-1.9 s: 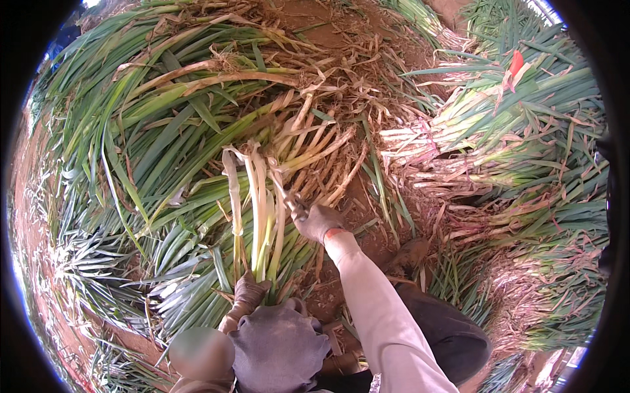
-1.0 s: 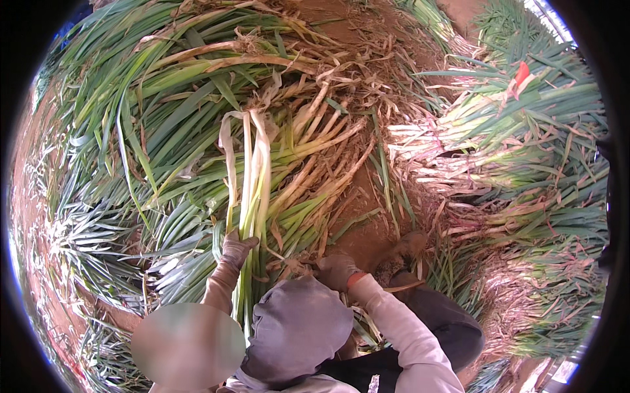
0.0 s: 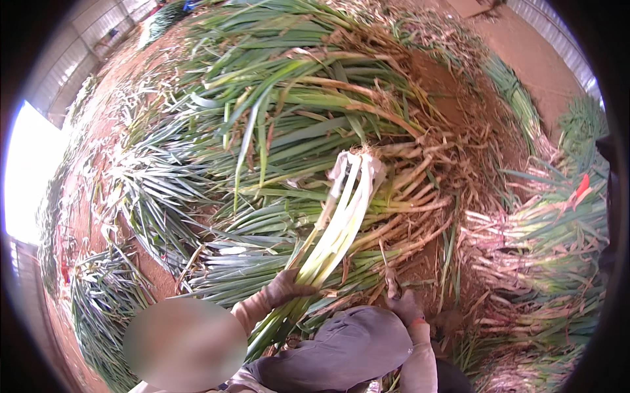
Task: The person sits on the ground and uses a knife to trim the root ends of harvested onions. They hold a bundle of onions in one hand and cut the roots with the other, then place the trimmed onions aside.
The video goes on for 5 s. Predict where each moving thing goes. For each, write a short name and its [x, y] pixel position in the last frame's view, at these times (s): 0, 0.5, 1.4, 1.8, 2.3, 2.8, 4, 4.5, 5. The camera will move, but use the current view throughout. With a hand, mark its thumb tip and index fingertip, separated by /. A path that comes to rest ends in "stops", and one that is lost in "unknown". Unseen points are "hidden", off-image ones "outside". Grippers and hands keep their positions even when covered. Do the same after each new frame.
knife: [388, 270] [378, 268] [385, 290] [388, 291] [389, 290] [390, 284] [360, 269] [366, 265] [344, 266]
bunch of green onions: [317, 260] [150, 256] hidden hidden hidden hidden hidden hidden hidden
left hand: [317, 292]/[315, 280] [159, 294]/[167, 274] [328, 265]/[318, 227] [353, 268]/[351, 231] [351, 281]/[348, 245] [296, 273]/[290, 243] [320, 233]/[319, 212] [316, 221]/[317, 203] [313, 227]/[312, 218]
right hand: [388, 292]/[400, 299] [381, 300]/[389, 290] [388, 314]/[396, 307] [391, 309]/[398, 299] [392, 314]/[398, 310] [391, 305]/[396, 305] [368, 291]/[371, 282] [369, 285]/[375, 277] [356, 291]/[362, 276]

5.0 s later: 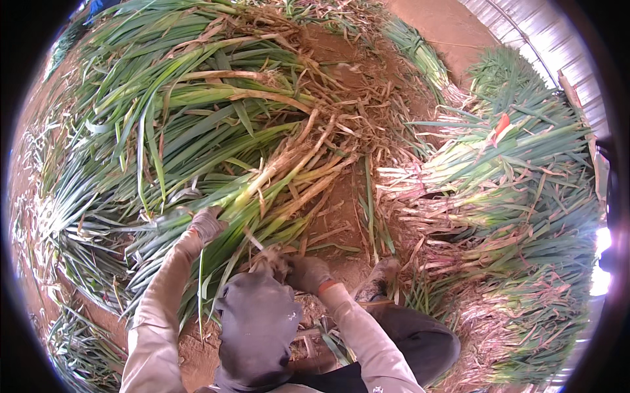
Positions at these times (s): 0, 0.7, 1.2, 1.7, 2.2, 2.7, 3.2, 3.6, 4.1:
knife: [267, 253] [278, 204] [281, 188] [279, 201] [286, 232] [300, 228] [269, 262] [271, 249] [262, 270]
bunch of green onions: [228, 208] [235, 246] [236, 243] [234, 245] [224, 198] [230, 197] [224, 227] [224, 250] [220, 249]
left hand: [225, 223]/[223, 215] [238, 258]/[233, 265] [242, 262]/[241, 265] [241, 267]/[238, 261] [227, 211]/[218, 198] [229, 216]/[218, 206] [232, 247]/[218, 241] [232, 258]/[228, 254] [229, 258]/[222, 255]
right hand: [286, 275]/[287, 259] [283, 223]/[296, 235] [285, 206]/[297, 216] [287, 218]/[299, 225] [291, 250]/[303, 245] [307, 253]/[313, 242] [285, 278]/[285, 269] [288, 270]/[298, 271] [279, 282]/[286, 274]

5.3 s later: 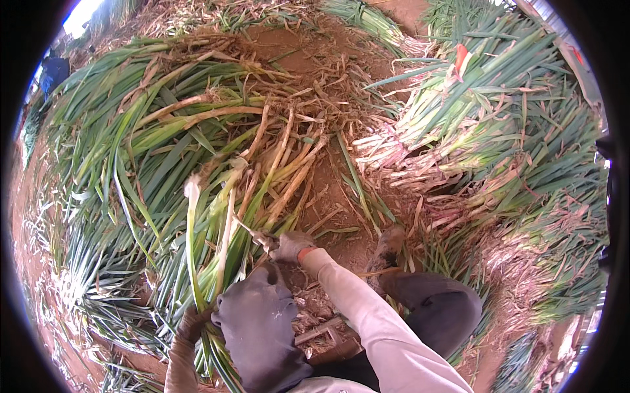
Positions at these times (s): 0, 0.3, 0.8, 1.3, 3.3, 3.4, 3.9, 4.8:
knife: [256, 235] [259, 245] [258, 245] [285, 225] [286, 244] [276, 256] [278, 243] [277, 198]
bunch of green onions: [205, 295] [198, 309] [188, 327] [163, 273] [226, 226] [227, 229] [224, 235] [228, 246]
left hand: [213, 314]/[214, 307] [208, 333]/[208, 324] [199, 353]/[198, 347] [183, 286]/[177, 281] [237, 234]/[228, 231] [237, 237]/[229, 235] [232, 245]/[224, 243] [239, 259]/[231, 258]
right hand: [268, 252]/[285, 248] [271, 267]/[286, 258] [272, 266]/[280, 256] [296, 245]/[306, 239] [298, 261]/[298, 254] [288, 263]/[293, 256] [283, 258]/[292, 252] [283, 216]/[302, 221]

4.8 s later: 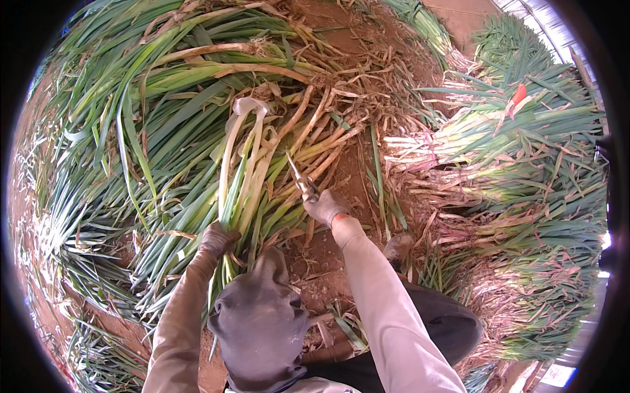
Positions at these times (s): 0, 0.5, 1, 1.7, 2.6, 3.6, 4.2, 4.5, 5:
knife: [299, 178] [295, 197] [268, 219] [271, 233] [274, 242] [276, 201] [288, 180] [292, 171] [279, 175]
bunch of green onions: [231, 218] [218, 234] [204, 266] [162, 291] [205, 206] [212, 213] [212, 221] [213, 221] [211, 229]
left hand: [242, 235]/[231, 231] [225, 250]/[224, 244] [211, 294]/[214, 284] [158, 348]/[156, 305] [210, 225]/[194, 204] [216, 235]/[209, 221] [215, 241]/[205, 229] [217, 242]/[208, 230] [225, 245]/[211, 232]
right hand: [303, 200]/[319, 207] [298, 214]/[315, 222] [280, 232]/[297, 235] [286, 254]/[292, 240] [286, 255]/[294, 251] [284, 225]/[301, 229] [296, 195]/[310, 204] [294, 186]/[307, 191] [293, 193]/[303, 199]

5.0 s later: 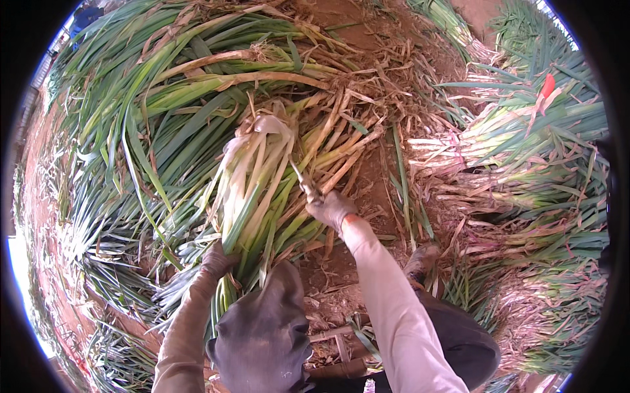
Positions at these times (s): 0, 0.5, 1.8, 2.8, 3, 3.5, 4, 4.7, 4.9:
knife: [303, 183] [341, 224] [301, 227] [337, 243] [349, 245] [320, 248] [285, 247] [312, 249] [320, 249]
bunch of green onions: [234, 236] [219, 235] [82, 326] [167, 281] [186, 266] [161, 316] outside [100, 356] [48, 289]
left hand: [248, 253]/[234, 239] [226, 252]/[222, 246] [71, 316]/[72, 307] [169, 269]/[161, 269] [183, 271]/[176, 269] [171, 323]/[167, 315] outside [77, 352]/[80, 348] unknown
right hand: [318, 201]/[329, 208] [349, 248]/[361, 245] [340, 261]/[350, 256] [357, 291]/[366, 284] [356, 291]/[365, 284] [331, 270]/[341, 262] [304, 272]/[315, 264] [333, 269]/[335, 254] [332, 288]/[336, 273]

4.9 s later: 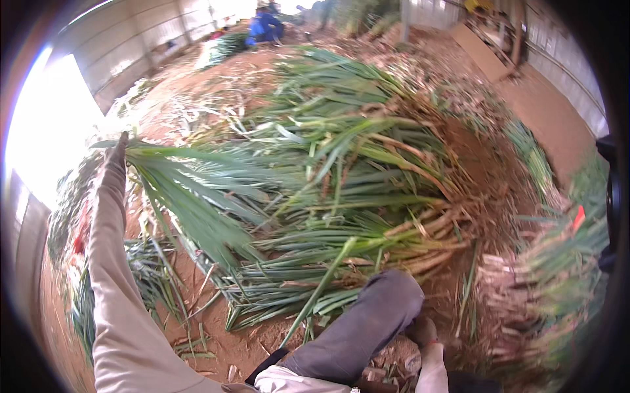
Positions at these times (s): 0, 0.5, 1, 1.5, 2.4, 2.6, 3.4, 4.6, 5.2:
knife: [405, 293] [417, 299] [421, 308] [413, 311] [393, 287] [384, 296] [409, 239] [402, 270] [365, 303]
bunch of green onions: hidden hidden [396, 273] [391, 276] [358, 256] [349, 265] [359, 273] [366, 264] [342, 267]
left hand: [130, 144]/[122, 148] [369, 291]/[366, 263] [385, 294]/[385, 265] [385, 290]/[384, 264] [353, 261]/[354, 255] [349, 269]/[346, 262] [353, 289]/[348, 286] [364, 284]/[354, 263] [345, 275]/[341, 269]
right hand: [401, 321]/[406, 315] [419, 318]/[424, 312] [423, 321]/[426, 318] [414, 325]/[420, 326] [399, 307]/[403, 304] [390, 311]/[395, 308] [407, 250]/[410, 266] [404, 280]/[408, 294] [379, 311]/[382, 311]

